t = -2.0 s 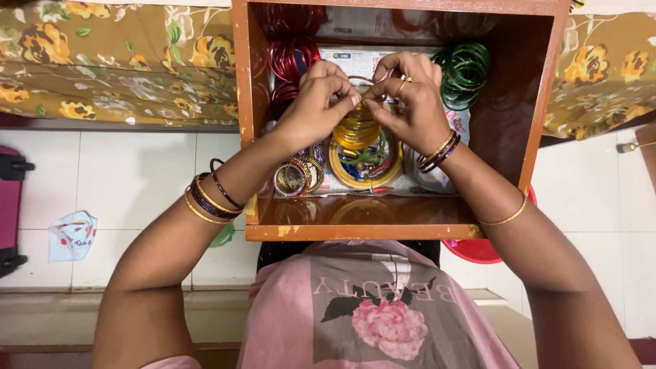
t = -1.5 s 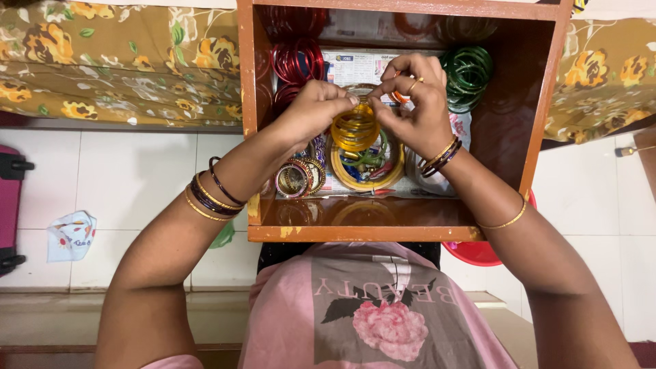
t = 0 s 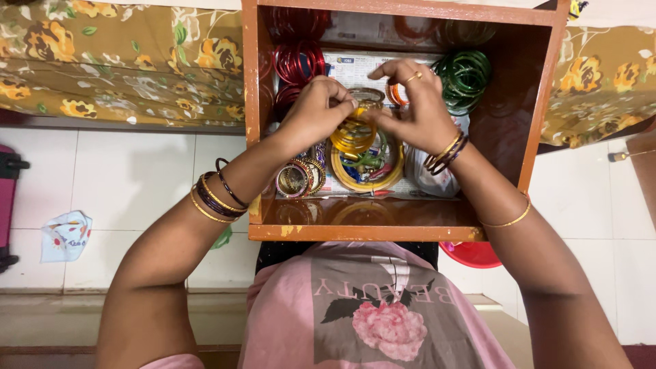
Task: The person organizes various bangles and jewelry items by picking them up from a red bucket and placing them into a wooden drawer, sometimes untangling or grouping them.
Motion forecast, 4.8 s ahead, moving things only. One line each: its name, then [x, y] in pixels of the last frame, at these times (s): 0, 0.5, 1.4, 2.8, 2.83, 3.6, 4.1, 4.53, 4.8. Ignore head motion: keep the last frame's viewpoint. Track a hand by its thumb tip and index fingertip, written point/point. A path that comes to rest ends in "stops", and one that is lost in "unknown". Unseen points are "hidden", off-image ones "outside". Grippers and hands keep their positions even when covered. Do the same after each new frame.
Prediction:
bunch of yellow glass bangles: [355, 129] [372, 105] [342, 87] [341, 81] [343, 81] [318, 68] stops
left hand: [351, 106]/[347, 107] [320, 77]/[314, 50] [285, 108]/[278, 91] [274, 128]/[264, 106] [274, 130]/[263, 107] [359, 175]/[356, 159] [409, 197]/[416, 183] [407, 195]/[416, 177] [399, 193]/[408, 175]
right hand: [370, 118]/[377, 85] [378, 101]/[383, 54] [349, 74]/[357, 76] [330, 113]/[364, 43] [333, 116]/[367, 45] [619, 177]/[628, 173] [504, 215]/[505, 211] [494, 209]/[495, 204] [493, 209]/[498, 209]

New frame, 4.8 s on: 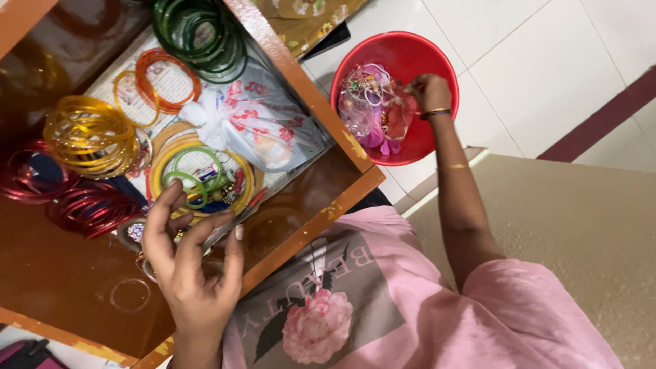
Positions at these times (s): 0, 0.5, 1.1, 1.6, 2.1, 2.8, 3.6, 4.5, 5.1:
small cream thread bundle: [407, 94] [410, 93] [371, 106] [311, 127] [299, 144] [344, 117] hidden hidden hidden
thin piece of thread: hidden hidden hidden hidden [263, 172] [136, 147] [112, 140] [147, 160] [150, 142]
left hand: [235, 231]/[221, 214] [202, 248]/[184, 231] [364, 125]/[381, 132] [32, 155]/[84, 170] [252, 191]/[245, 174] [123, 152]/[130, 149] [96, 154]/[134, 158] [118, 164]/[146, 152] [81, 149]/[145, 143]
right hand: [406, 90]/[410, 86] [439, 75]/[439, 74] [411, 49]/[414, 45] [316, 149]/[297, 130] [305, 149]/[298, 141] [367, 107]/[378, 108] [416, 78]/[414, 66] [185, 174]/[170, 160] [192, 121]/[178, 90]

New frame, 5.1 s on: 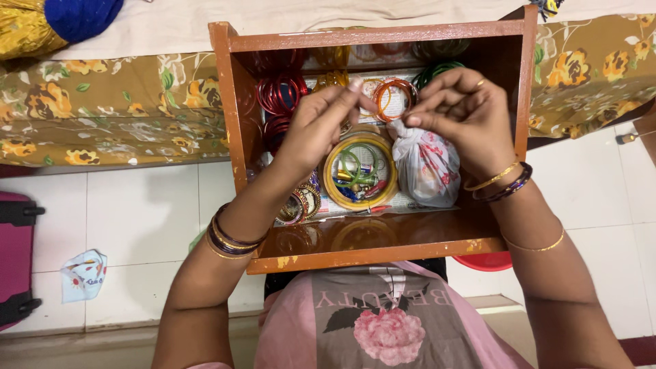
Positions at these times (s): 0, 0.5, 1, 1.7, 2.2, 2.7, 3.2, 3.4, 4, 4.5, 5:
thin piece of thread: [383, 111] [391, 116] [370, 133] [357, 119] [358, 117] [352, 130] [331, 140] [319, 145] hidden hidden hidden
left hand: [357, 88]/[373, 110] [366, 114]/[365, 97] [333, 128]/[341, 105] [323, 90]/[340, 75] [317, 83]/[335, 70] [291, 77]/[308, 44] [278, 89]/[291, 49] [279, 99]/[290, 61] [287, 100]/[293, 63] [262, 104]/[258, 69] [265, 103]/[267, 67]
right hand: [417, 115]/[430, 93] [426, 112]/[439, 93] [413, 133]/[412, 113] [400, 157]/[387, 150] [399, 154]/[389, 150] [397, 154]/[392, 153] [364, 144]/[360, 141] [338, 150]/[332, 144] [329, 163]/[325, 157] [318, 164]/[313, 154] [327, 164]/[323, 160]

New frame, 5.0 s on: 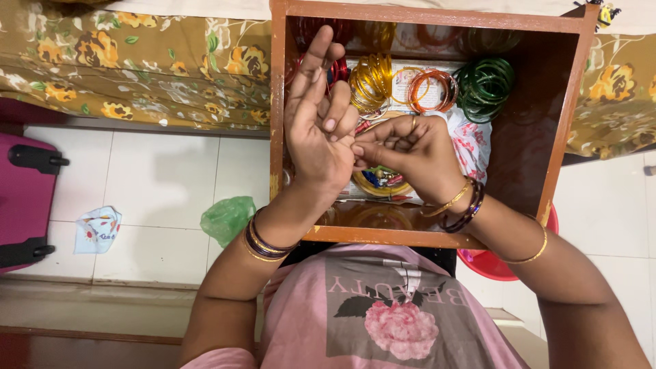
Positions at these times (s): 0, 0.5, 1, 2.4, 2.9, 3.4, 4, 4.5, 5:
bunch of orange-red bangles: [432, 91] [432, 91] [432, 91] [424, 96] [423, 95] [427, 89] [429, 85] [456, 117] [411, 167]
thin piece of thread: hidden [361, 121] [403, 141] [390, 114] [386, 110] [387, 112] [388, 113] hidden hidden
left hand: [315, 75]/[323, 37] [308, 71]/[312, 40] [360, 135]/[358, 135] [388, 117]/[386, 122] [382, 114]/[381, 117] [382, 115]/[381, 119] [383, 114]/[382, 118] [381, 150]/[378, 150] [387, 180]/[385, 180]
right hand: [364, 148]/[360, 143] [407, 158]/[399, 148] [451, 158]/[457, 150] [428, 106]/[419, 93] [421, 79]/[441, 76] [416, 111]/[430, 108] [413, 109]/[429, 107] [469, 123]/[471, 125] [422, 180]/[428, 179]

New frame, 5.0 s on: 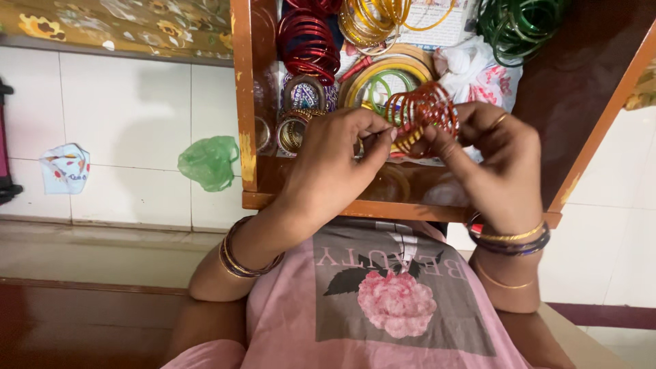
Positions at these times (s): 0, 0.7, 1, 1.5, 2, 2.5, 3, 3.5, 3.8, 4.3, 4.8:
bunch of orange-red bangles: [421, 117] [391, 159] [390, 153] [385, 152] [393, 136] [403, 170] [393, 183] [404, 181] [390, 151] [389, 137] [401, 135]
thin piece of thread: hidden hidden hidden hidden [405, 137] [408, 141] [411, 146] [414, 150] [405, 146] [406, 143] [412, 145]
left hand: [390, 134]/[387, 133] [383, 148]/[396, 145] [387, 152]/[399, 148] [383, 145]/[376, 143] [377, 118]/[365, 124] [397, 142]/[402, 148] [401, 165]/[399, 153] [399, 154]/[401, 149] [393, 150]/[395, 148] [395, 148]/[394, 146] [399, 152]/[402, 138]
right hand: [433, 134]/[441, 133] [414, 177]/[420, 163] [407, 167]/[435, 142] [421, 151]/[418, 146] [426, 146]/[428, 136] [417, 165]/[422, 146] [424, 155]/[426, 148] [431, 169]/[431, 143] [413, 163]/[418, 146] [407, 149]/[424, 142] [421, 150]/[426, 142]

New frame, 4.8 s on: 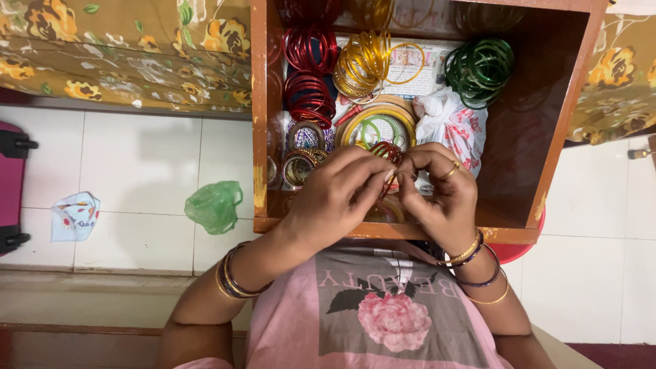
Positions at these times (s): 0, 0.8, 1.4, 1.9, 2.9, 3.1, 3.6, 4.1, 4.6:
bunch of orange-red bangles: [385, 162] [381, 191] [376, 181] [380, 173] [392, 182] [393, 184] [389, 187] [365, 183] [362, 184]
thin piece of thread: [396, 171] [388, 169] [392, 166] [395, 168] [399, 169] [394, 166] [391, 169] [383, 165] [383, 168]
left hand: [385, 177]/[387, 165] [379, 173]/[381, 171] [378, 170]/[378, 169] [370, 166]/[367, 164] [389, 175]/[386, 166] [384, 169]/[383, 160] [381, 170]/[380, 167] [375, 165]/[372, 165] [375, 170]/[372, 167]
right hand: [404, 177]/[408, 170] [390, 182]/[396, 170] [393, 189]/[410, 169] [418, 162]/[427, 161] [412, 175]/[411, 167] [410, 186]/[406, 165] [400, 175]/[401, 164] [386, 174]/[393, 167] [383, 177]/[395, 170]

